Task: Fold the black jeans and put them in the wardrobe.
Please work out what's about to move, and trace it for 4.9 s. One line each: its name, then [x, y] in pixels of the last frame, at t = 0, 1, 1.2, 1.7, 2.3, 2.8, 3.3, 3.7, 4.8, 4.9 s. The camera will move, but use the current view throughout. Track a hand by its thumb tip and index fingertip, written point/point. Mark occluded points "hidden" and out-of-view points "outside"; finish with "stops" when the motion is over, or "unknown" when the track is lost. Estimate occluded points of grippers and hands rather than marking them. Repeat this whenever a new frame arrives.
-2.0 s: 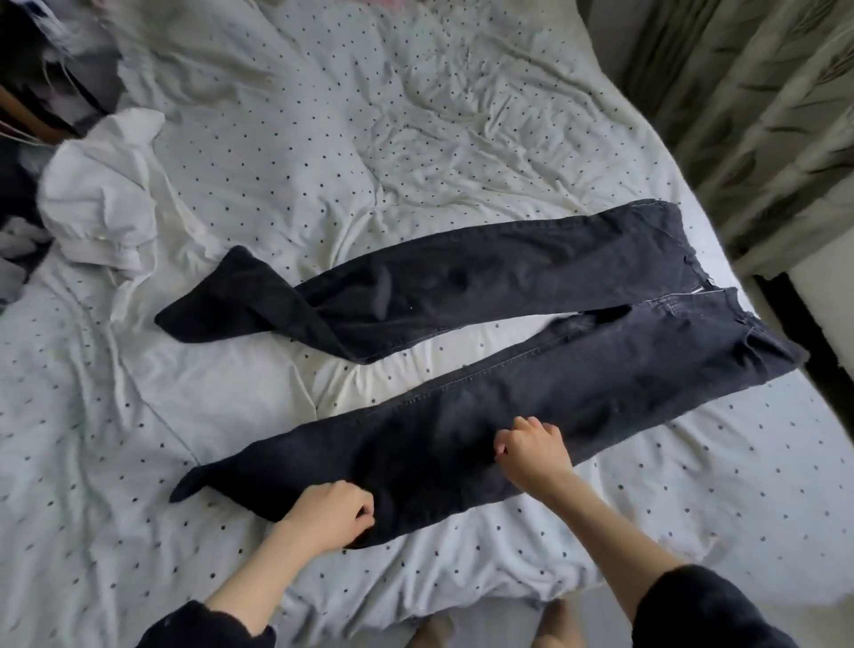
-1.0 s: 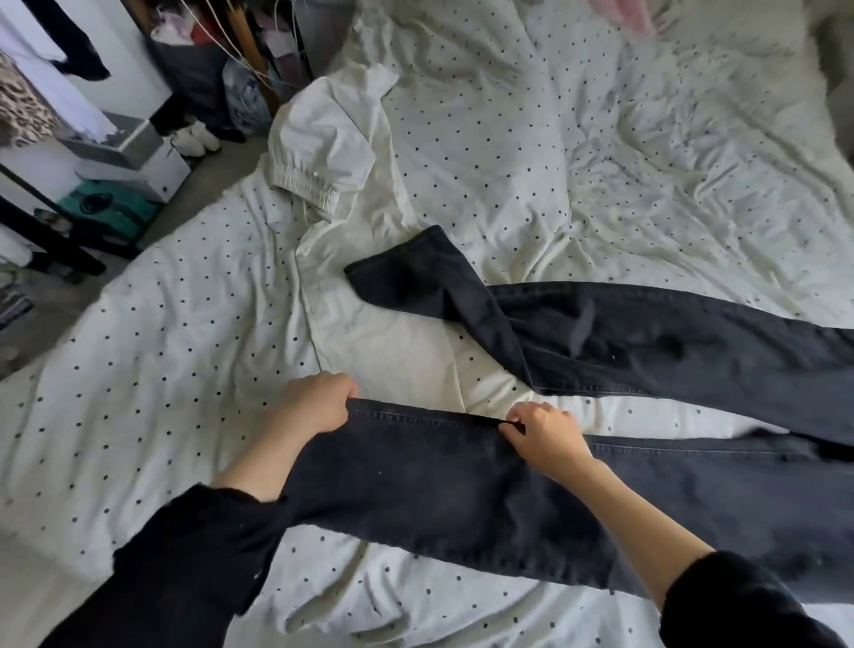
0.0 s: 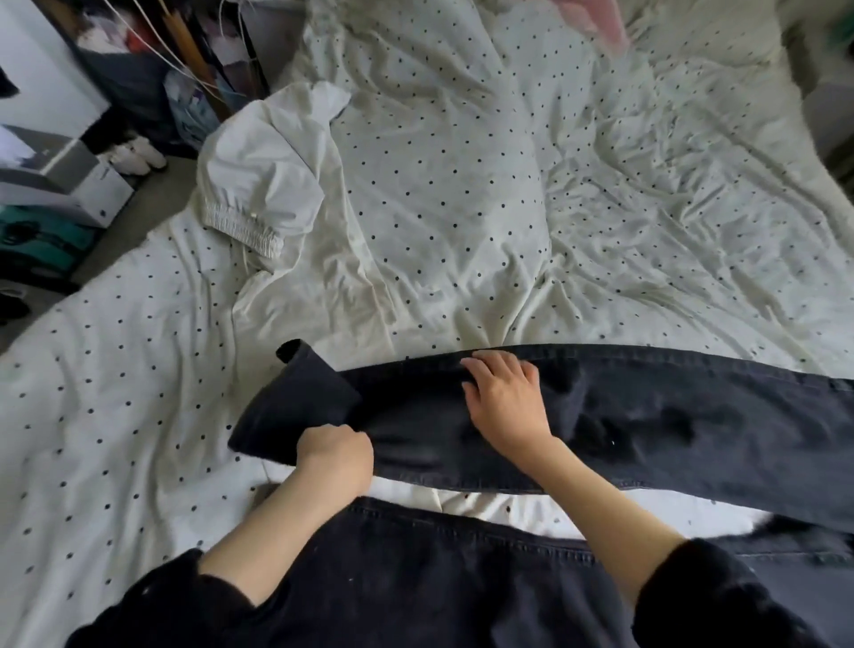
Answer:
black jeans: [654, 421] [620, 414] [608, 415] [608, 415] [711, 603] [685, 450] [612, 430] [605, 419] [624, 414] [621, 417]
left hand: [341, 460]/[346, 455] [363, 419]/[362, 376] [433, 469]/[433, 421] outside/[684, 647] outside [677, 401]/[663, 396] [601, 351]/[586, 349] [549, 394]/[520, 386] [378, 331]/[364, 325] [374, 334]/[364, 328]
right hand: [466, 381]/[464, 361] [464, 457]/[464, 413] [535, 528]/[536, 474] outside outside outside [827, 392]/[822, 376] [753, 400]/[747, 368] [447, 442]/[441, 421] [444, 457]/[438, 434]

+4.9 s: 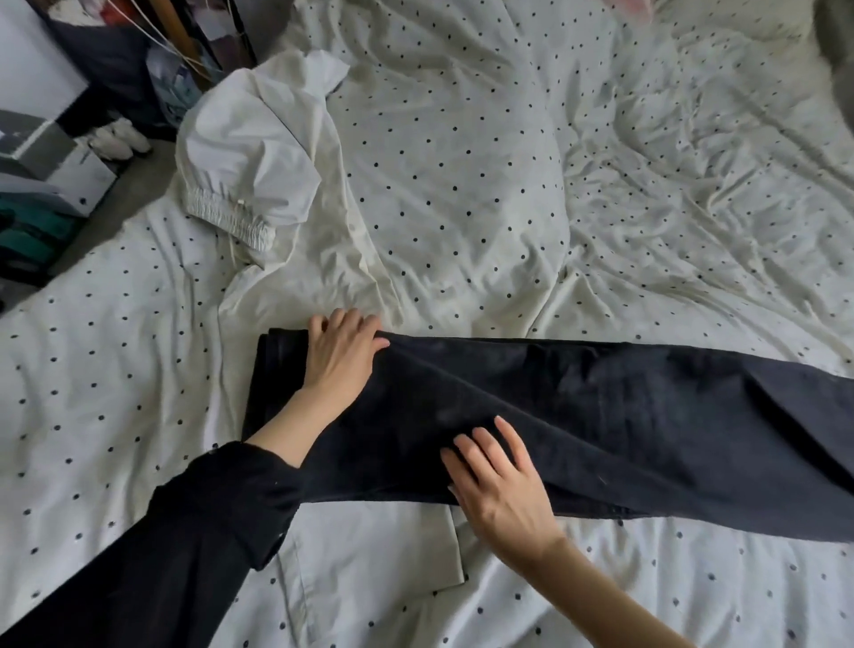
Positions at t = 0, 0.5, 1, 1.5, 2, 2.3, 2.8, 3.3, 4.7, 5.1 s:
black jeans: [654, 428] [640, 431] [618, 424] [672, 432] [752, 444] [719, 440] [794, 451] [848, 451] [793, 437] [758, 421]
left hand: [381, 336]/[370, 328] [326, 386]/[314, 357] [288, 408]/[250, 383] [390, 386]/[379, 338] [529, 402]/[534, 374] [447, 429]/[422, 398] [658, 374]/[655, 337] [723, 416]/[730, 386] [797, 461]/[782, 449] [696, 429]/[647, 405]
right hand: [461, 476]/[455, 450] [422, 474]/[429, 483] [371, 472]/[378, 431] [472, 451]/[467, 403] [633, 475]/[628, 439] [538, 469]/[542, 422] [683, 407]/[660, 382] outside/[831, 428] outside [805, 478]/[789, 427]

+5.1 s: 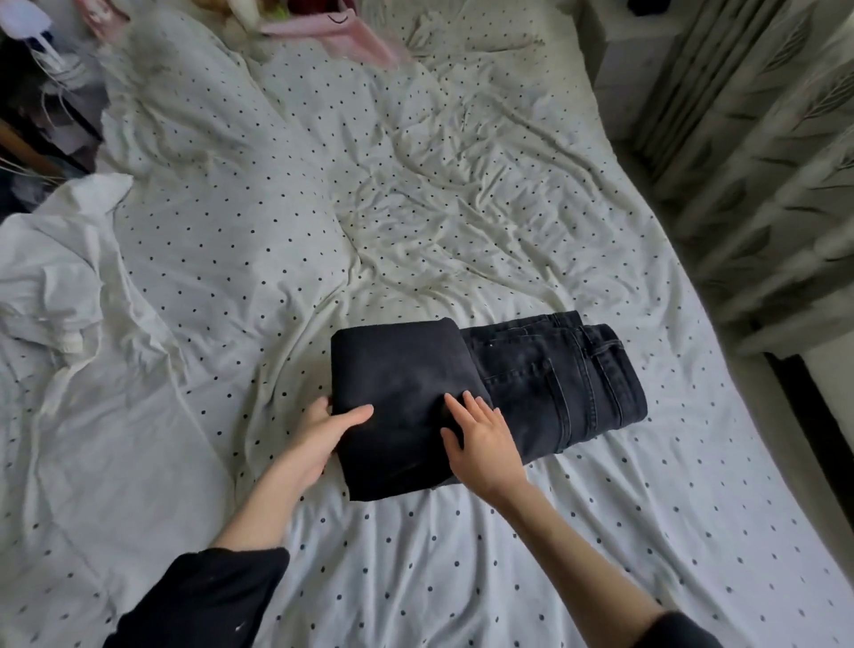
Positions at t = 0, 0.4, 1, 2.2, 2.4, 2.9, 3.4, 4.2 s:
black jeans: [480, 381] [410, 390] [479, 381] [488, 422] [548, 466] outside hidden hidden
left hand: [373, 409]/[356, 399] [356, 353]/[327, 316] [487, 412]/[487, 377] [439, 414]/[433, 384] [481, 449]/[487, 412] unknown
right hand: [446, 424]/[449, 387] [388, 426]/[378, 393] [533, 396]/[536, 365] [560, 419]/[550, 418] [644, 495]/[630, 493] unknown

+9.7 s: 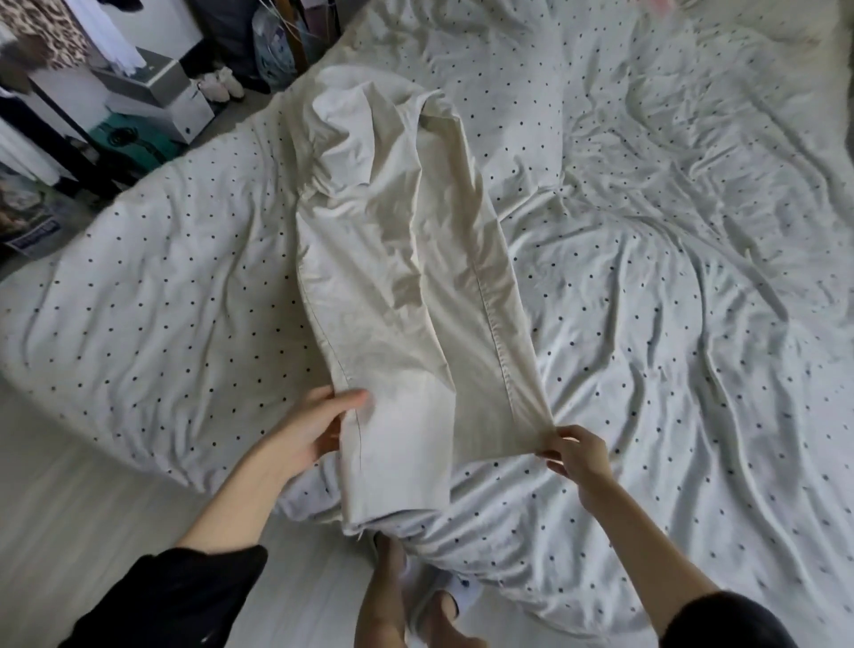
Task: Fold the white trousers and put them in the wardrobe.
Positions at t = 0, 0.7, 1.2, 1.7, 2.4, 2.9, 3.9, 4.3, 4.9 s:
white trousers: [400, 287] [418, 305] [429, 294] [419, 296] [382, 203] [405, 153] [393, 127] [412, 136] [405, 103]
left hand: [373, 398]/[377, 398] [415, 440]/[421, 432] [409, 424]/[404, 417] [357, 329]/[355, 320] [312, 150]/[311, 145] [281, 66]/[266, 74] [320, 46]/[331, 70] [343, 12]/[348, 14] outside
right hand: [549, 439]/[544, 435] [526, 439]/[534, 440] [553, 420]/[552, 420] [493, 302]/[489, 319] [429, 175]/[426, 179] [459, 92]/[472, 116] [399, 58]/[415, 38] [377, 102]/[411, 75] [387, 11]/[395, 13]

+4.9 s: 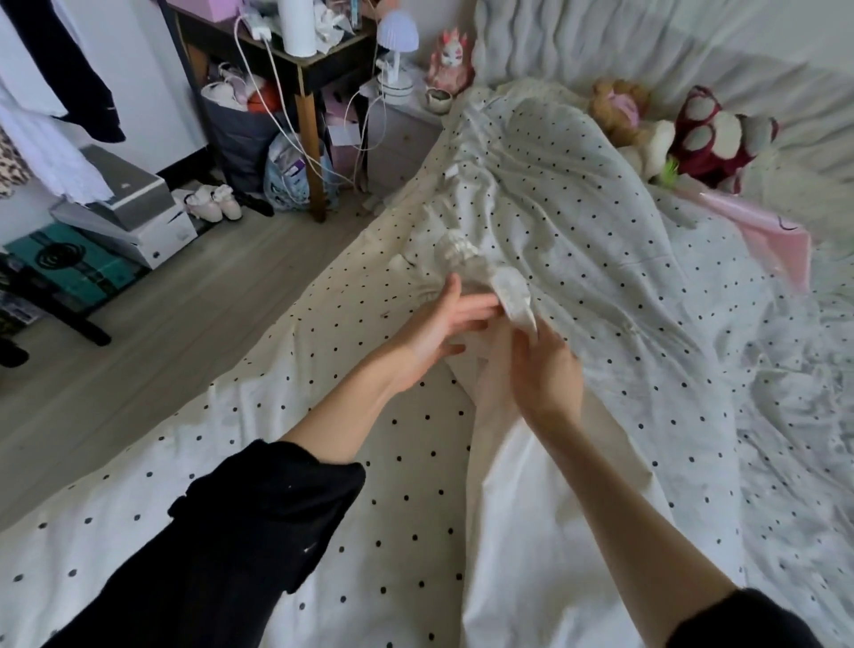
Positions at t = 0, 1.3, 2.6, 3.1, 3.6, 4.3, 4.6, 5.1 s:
white trousers: [540, 501] outside outside outside outside outside outside outside
left hand: [453, 270]/[501, 296] [217, 525]/[230, 480] outside outside outside outside outside outside
right hand: [521, 326]/[525, 316] [391, 487]/[366, 431] outside outside outside outside outside outside

